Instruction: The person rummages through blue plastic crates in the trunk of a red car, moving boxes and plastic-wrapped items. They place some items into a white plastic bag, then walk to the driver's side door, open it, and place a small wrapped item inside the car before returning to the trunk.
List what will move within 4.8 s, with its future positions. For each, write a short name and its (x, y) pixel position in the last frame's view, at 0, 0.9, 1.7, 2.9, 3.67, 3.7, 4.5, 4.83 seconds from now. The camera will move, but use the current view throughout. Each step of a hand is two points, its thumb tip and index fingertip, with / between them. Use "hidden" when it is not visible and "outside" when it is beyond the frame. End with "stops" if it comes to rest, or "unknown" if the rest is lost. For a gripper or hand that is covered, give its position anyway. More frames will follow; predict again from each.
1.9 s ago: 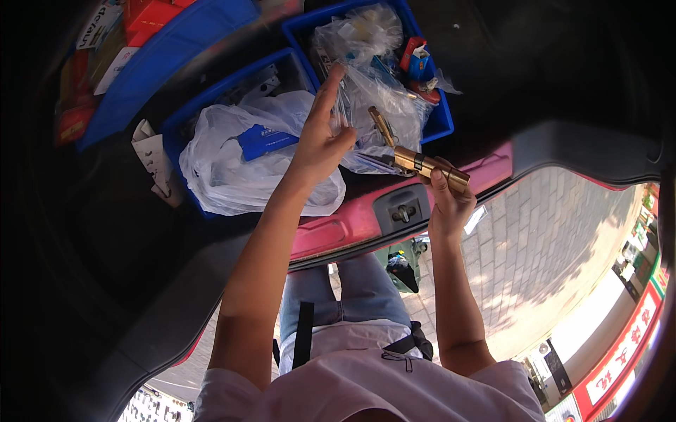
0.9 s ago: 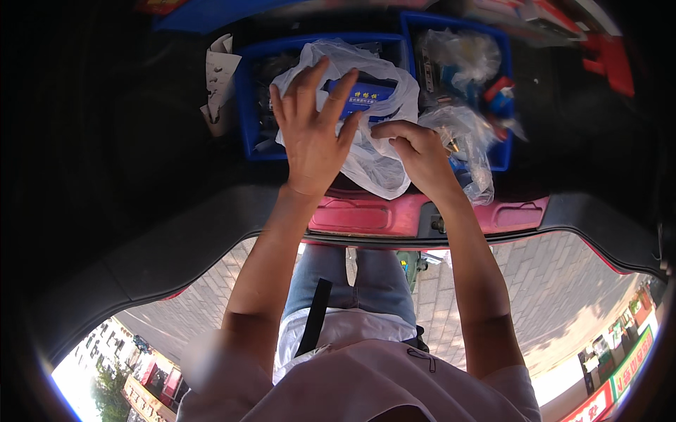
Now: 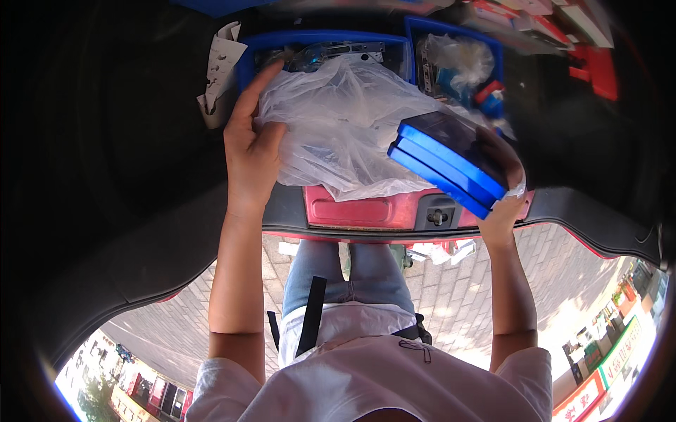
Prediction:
white plastic bag: (340, 129) (388, 135) (413, 185) (456, 359) (454, 301) (457, 297) (470, 259) (485, 265)
blue tin box: (449, 164) (507, 162) (505, 272) (463, 380) (493, 319) (496, 316) (518, 281) (537, 299)
small blue key packet with lock: hidden hidden hidden (425, 317) (450, 141) (454, 135) (454, 127) (454, 127)
left hand: (278, 122)/(278, 68) (378, 111)/(380, 104) (401, 123)/(409, 114) (489, 336)/(491, 341) (489, 154)/(479, 155) (488, 149)/(476, 149) (435, 179)/(478, 166) (436, 162)/(465, 149)
right hand: (465, 168)/(482, 151) (491, 183)/(512, 177) (468, 293)/(498, 275) (450, 386)/(459, 378) (483, 333)/(493, 324) (485, 330)/(495, 321) (508, 298)/(515, 290) (537, 318)/(538, 310)

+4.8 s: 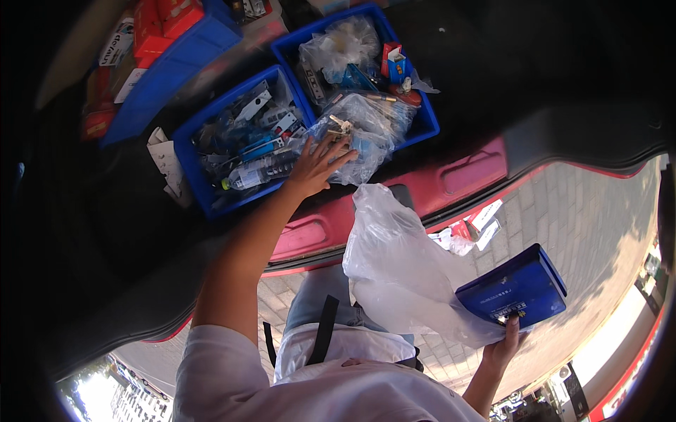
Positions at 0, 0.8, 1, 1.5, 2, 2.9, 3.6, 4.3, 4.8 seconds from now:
clear plastic bag of lock parts: (357, 135) (334, 126) (352, 133) (339, 137) stops
white plastic bag: (401, 269) (490, 241) (506, 227) (480, 215) (473, 192) (450, 233) (410, 223) (385, 218) (376, 227)
blue tin box: (512, 288) (597, 261) (594, 233) (471, 125) (362, 121) (90, 130) (81, 89) (80, 59) (107, 83)
left hand: (335, 175)/(354, 147) (292, 123)/(291, 115) (365, 129)/(337, 108) (350, 118)/(322, 87) (303, 164)/(302, 128) (87, 162)/(66, 167) (69, 133)/(51, 121) unknown
right hand: (513, 317)/(526, 298) (596, 292)/(604, 273) (591, 273)/(603, 251) (484, 176)/(510, 140) (522, 160)/(517, 135) (521, 214)/(516, 200) (481, 200)/(470, 183) (452, 187)/(436, 172) (440, 198)/(424, 184)

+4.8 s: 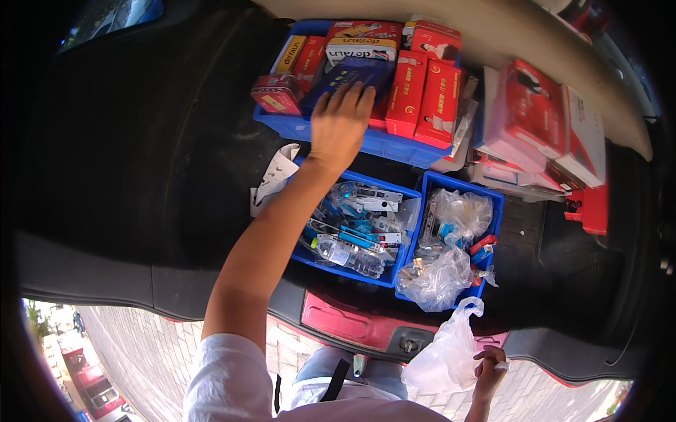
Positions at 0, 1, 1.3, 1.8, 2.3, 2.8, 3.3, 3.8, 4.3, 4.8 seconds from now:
white plastic bag: (447, 357) (422, 354) (401, 395) outside outside (309, 396) (230, 206) (248, 125) (257, 119) (257, 115)
left hand: (355, 108)/(372, 84) (426, 401)/(473, 383) (406, 386)/(412, 376) (392, 419)/(408, 411) outside (295, 389)/(302, 385) (222, 179)/(220, 187) (258, 96)/(258, 84) (271, 75)/(267, 76) (274, 72)/(271, 70)
right hand: (487, 359)/(486, 350) outside (501, 402)/(511, 372) (412, 417)/(408, 411) outside/(328, 412) (302, 414)/(306, 399) (405, 286)/(405, 260) (278, 113)/(278, 79) (307, 60)/(279, 48) (298, 73)/(273, 65)

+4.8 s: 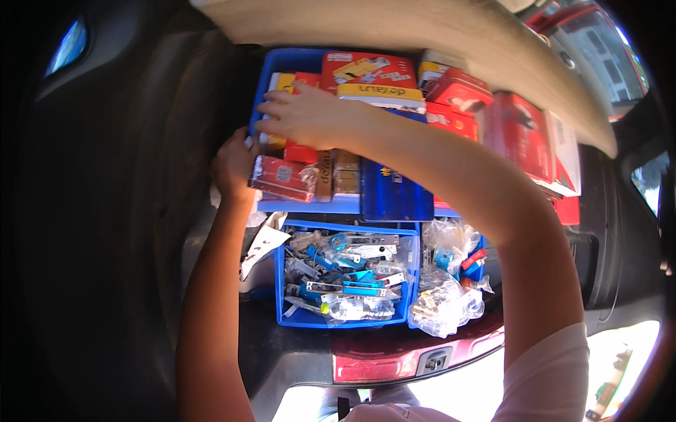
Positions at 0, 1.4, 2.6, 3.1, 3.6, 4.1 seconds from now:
white plastic bag: (245, 206) (223, 203) (222, 197) (236, 199) (230, 203) (248, 192)
yellow and white defaun box: (277, 108) (366, 58) stops
narrow red carton: (303, 124) (292, 122) (402, 82) (447, 113) (449, 142) (441, 192)
flat red box with QR code: (284, 178) (284, 178) (284, 178) (284, 178) (284, 178) (404, 102)
right hand: (299, 138)/(259, 127) (328, 103)/(300, 87) (420, 108)/(415, 52) (449, 145)/(466, 97) (417, 163)/(455, 107) (463, 92)/(449, 69)

